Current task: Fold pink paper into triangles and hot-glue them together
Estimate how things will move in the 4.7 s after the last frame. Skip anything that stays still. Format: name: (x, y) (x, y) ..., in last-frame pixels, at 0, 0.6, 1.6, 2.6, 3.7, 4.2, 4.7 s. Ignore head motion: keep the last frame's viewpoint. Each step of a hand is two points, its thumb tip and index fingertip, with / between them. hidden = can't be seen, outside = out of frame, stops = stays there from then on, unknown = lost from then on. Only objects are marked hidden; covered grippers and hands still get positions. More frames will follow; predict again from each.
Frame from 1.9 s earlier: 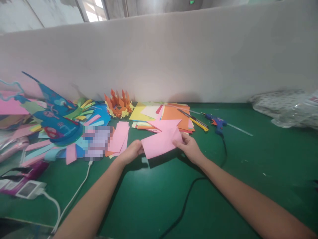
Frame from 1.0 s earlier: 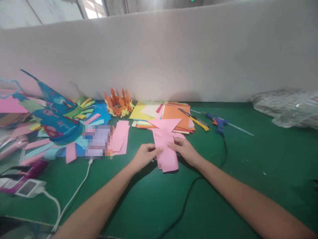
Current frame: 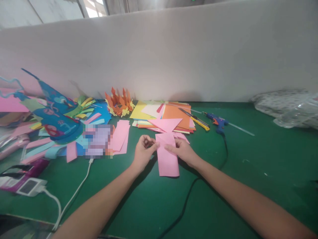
pink square paper sheet: (167, 155) (167, 154) (160, 158) stops
left hand: (160, 143)/(151, 142) (160, 144)/(158, 139) (153, 146)/(155, 142) (150, 147)/(154, 144) (153, 148)/(158, 148) (161, 165)/(156, 149) (160, 165)/(156, 149)
right hand: (164, 146)/(163, 146) (164, 145)/(163, 145) (163, 152)/(162, 138) (160, 162)/(153, 156) (160, 162)/(158, 155) (165, 148)/(168, 149) (164, 177)/(172, 175)

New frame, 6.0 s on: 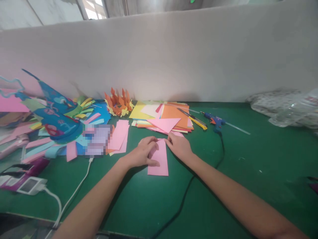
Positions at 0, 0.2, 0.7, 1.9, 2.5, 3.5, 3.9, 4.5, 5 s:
pink square paper sheet: (158, 157) (158, 158) (159, 158) (154, 152) (160, 151) (164, 152) stops
left hand: (159, 166)/(158, 151) (160, 167)/(160, 152) (160, 167)/(161, 144) (154, 140)/(154, 139) (157, 142)/(155, 139) (159, 144)/(155, 146) stops
right hand: (167, 139)/(169, 141) (168, 139)/(170, 141) (165, 142)/(165, 142) (161, 149)/(163, 153) (164, 143)/(163, 139) (165, 143)/(166, 145) stops

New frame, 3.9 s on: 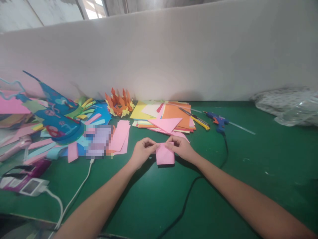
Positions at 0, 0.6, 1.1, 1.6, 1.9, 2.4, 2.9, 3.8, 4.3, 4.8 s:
pink square paper sheet: (165, 154) (165, 153) (165, 154) (164, 153) (162, 151) (160, 152) (160, 153) (161, 150) (165, 144) (162, 152)
left hand: (160, 145)/(155, 147) (161, 146)/(156, 146) (161, 145)/(156, 147) (160, 144)/(154, 146) (158, 143)/(152, 144) (151, 146)/(156, 148) (154, 147)/(159, 151) (156, 142)/(154, 145) (158, 145)/(152, 133) (166, 150)/(159, 140)
right hand: (165, 145)/(168, 147) (166, 144)/(167, 146) (166, 144)/(167, 146) (166, 143)/(166, 145) (167, 140)/(169, 143) (165, 144)/(166, 143) (165, 146)/(168, 148) (164, 158)/(165, 148) (173, 138)/(171, 140) (167, 144)/(169, 147)

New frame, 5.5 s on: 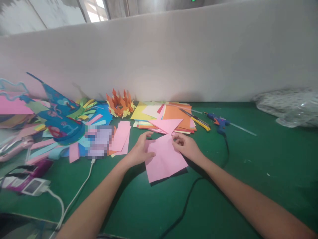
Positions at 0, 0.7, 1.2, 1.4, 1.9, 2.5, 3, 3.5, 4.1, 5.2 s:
pink square paper sheet: (165, 159) (164, 161) (163, 163) stops
left hand: (153, 153)/(154, 135) (165, 167)/(169, 153) (167, 171)/(162, 152) (166, 171)/(159, 150) (160, 158)/(161, 148) (159, 159)/(160, 147) (160, 159)/(159, 147) (159, 159)/(158, 146) (161, 161)/(156, 146) (158, 160)/(160, 151)
right hand: (173, 143)/(173, 141) (172, 146)/(169, 137) (166, 149)/(163, 151) (164, 154)/(162, 157) (165, 156)/(162, 158) stops

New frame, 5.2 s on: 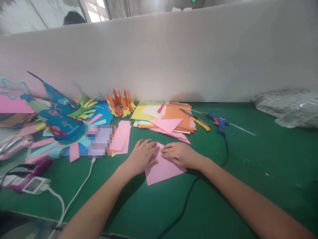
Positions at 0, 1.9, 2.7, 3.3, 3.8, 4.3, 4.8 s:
left hand: (158, 159)/(160, 150) (155, 162)/(156, 155) (152, 147)/(146, 145) (151, 149)/(156, 145) (154, 148)/(159, 145) stops

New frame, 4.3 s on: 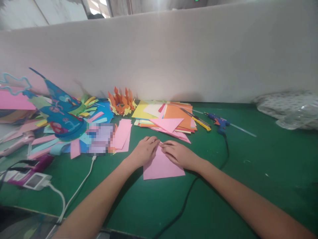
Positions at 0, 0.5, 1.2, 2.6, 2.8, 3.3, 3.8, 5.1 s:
left hand: (156, 147)/(161, 143) (156, 147)/(159, 143) (158, 147)/(163, 145) (163, 156)/(163, 146) (163, 156)/(162, 146) (163, 156)/(162, 146) (154, 143)/(150, 135) (157, 154)/(158, 159)
right hand: (166, 154)/(161, 153) (166, 153)/(161, 153) (166, 154)/(159, 153) (173, 154)/(175, 159) (172, 149)/(168, 149) (176, 149)/(180, 156) (167, 159)/(159, 152) (169, 160)/(161, 154)

